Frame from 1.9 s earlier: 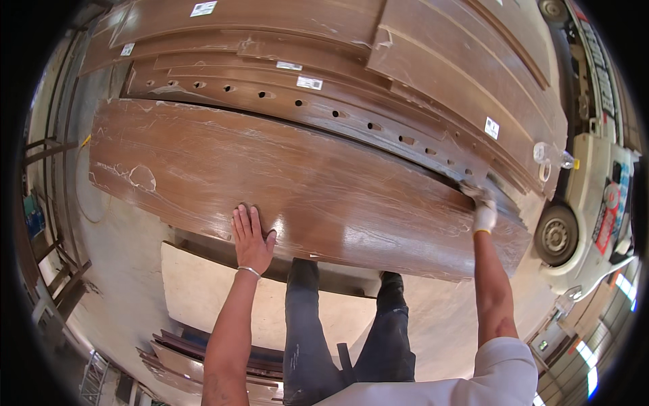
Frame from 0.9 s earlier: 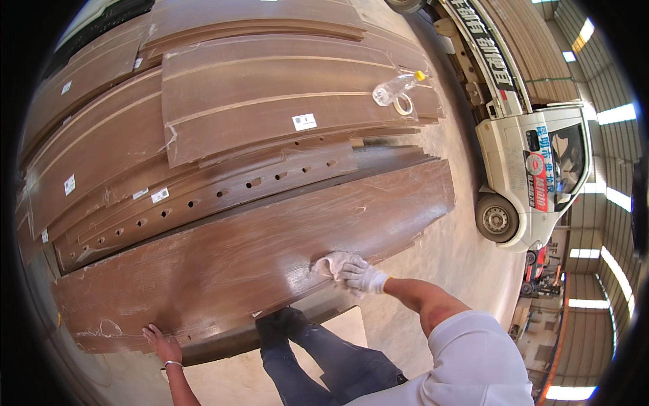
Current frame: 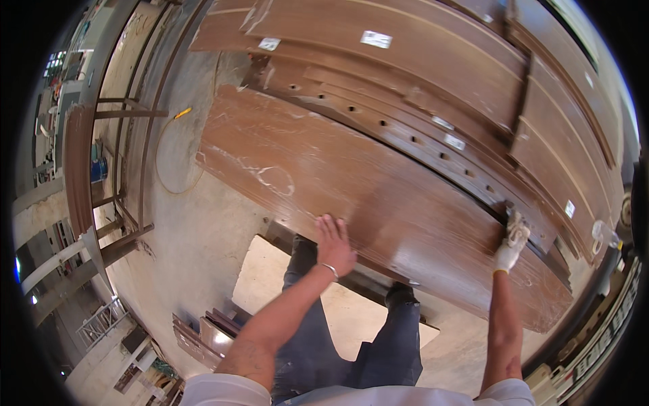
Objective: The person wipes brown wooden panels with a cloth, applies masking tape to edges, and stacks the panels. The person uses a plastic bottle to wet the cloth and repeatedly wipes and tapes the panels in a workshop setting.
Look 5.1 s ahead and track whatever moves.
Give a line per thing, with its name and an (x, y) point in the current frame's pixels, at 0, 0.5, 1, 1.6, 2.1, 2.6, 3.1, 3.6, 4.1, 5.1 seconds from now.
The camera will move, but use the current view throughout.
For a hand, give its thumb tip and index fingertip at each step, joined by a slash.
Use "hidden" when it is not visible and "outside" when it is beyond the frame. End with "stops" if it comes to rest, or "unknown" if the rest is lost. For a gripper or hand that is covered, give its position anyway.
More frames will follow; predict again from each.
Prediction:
white cloth rag: (514, 223) (274, 98) (204, 149) (335, 244) (290, 213) (487, 333) (403, 253) (501, 319) (513, 252) (558, 199)
long brown wooden panel: (380, 203) (380, 203) (380, 203) (380, 203) (380, 203) (380, 203) (435, 222) (437, 224) (418, 235) (455, 233)
left hand: (353, 251)/(339, 220) (283, 228)/(279, 200) (276, 218)/(271, 189) (253, 273)/(257, 263) (263, 190)/(268, 171) (418, 211)/(435, 193) (438, 202)/(448, 174) (434, 205)/(443, 177) (441, 220)/(448, 189) (442, 212)/(446, 187)
right hand: (511, 233)/(518, 218) (264, 104)/(269, 90) (193, 151)/(191, 151) (319, 249)/(311, 242) (297, 248)/(290, 235) (485, 327)/(487, 325) (402, 262)/(407, 253) (499, 322)/(501, 320) (527, 266)/(529, 258) (424, 321)/(424, 312)

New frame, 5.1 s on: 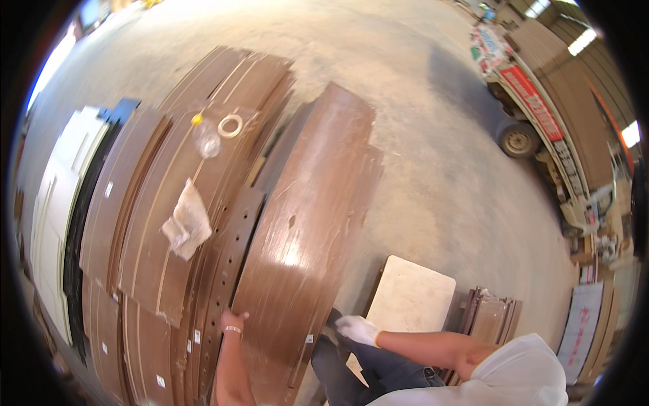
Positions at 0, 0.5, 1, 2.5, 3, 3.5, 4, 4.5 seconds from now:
long brown wooden panel: (292, 254) (310, 251) (320, 249) (373, 300) (409, 317) (423, 330) (370, 365) (387, 346)
left hand: (250, 315)/(232, 311) (279, 345)/(267, 346) (302, 364)/(292, 362) (201, 394)/(196, 387) (166, 357)/(168, 335) (409, 186)/(404, 189) (423, 264)/(417, 264) (433, 287)/(430, 287)
right hand: (339, 330)/(337, 323) (279, 273)/(286, 279) (296, 279)/(299, 284) (438, 309)/(431, 311) (514, 338)/(508, 330) outside outside outside

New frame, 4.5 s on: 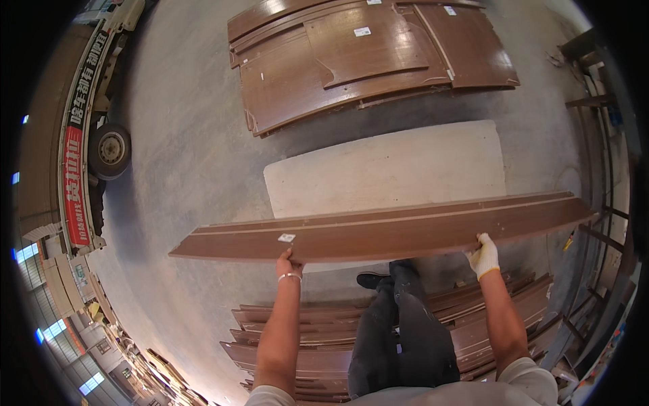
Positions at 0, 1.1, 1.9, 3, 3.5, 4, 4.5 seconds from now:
long brown wooden panel: (383, 231) (389, 173) (383, 172) (361, 174) (359, 175) (277, 165) (277, 165)
left hand: (287, 248)/(289, 246) (296, 208)/(300, 206) (316, 283)/(318, 285) (347, 208)/(351, 211) (342, 203)/(344, 208) (330, 243)/(330, 241) (378, 328)/(370, 325)
right hand: (480, 233)/(479, 232) (454, 179)/(452, 178) (444, 261)/(449, 262) (364, 145)/(360, 124) (366, 142)/(361, 123) (404, 229)/(400, 212) (392, 290)/(392, 285)

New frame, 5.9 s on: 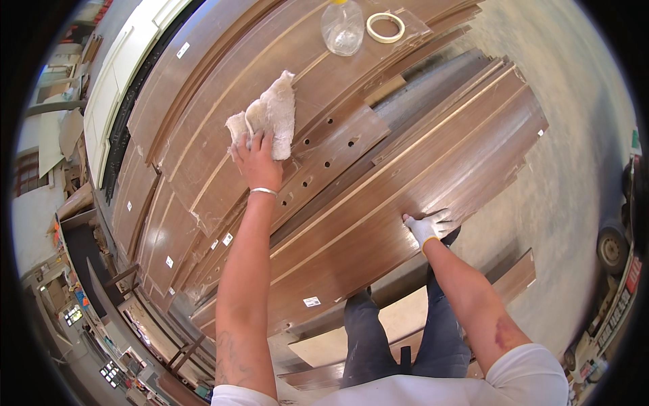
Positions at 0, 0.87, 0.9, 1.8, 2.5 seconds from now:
white cloth rag: (267, 117) (502, 188) (493, 191) (496, 183) (503, 163)
clear plastic bottle with yellow cap: (343, 26) (343, 26) (343, 26) (392, 68) (449, 143)
left hand: (276, 157)/(269, 130) (480, 231)/(467, 210) (466, 233)/(454, 214) (362, 81)/(357, 60) (408, 157)/(422, 136)
right hand: (403, 216)/(451, 211) (470, 204)/(457, 199) (471, 205)/(458, 200) (487, 191)/(470, 184) (481, 173)/(454, 165)

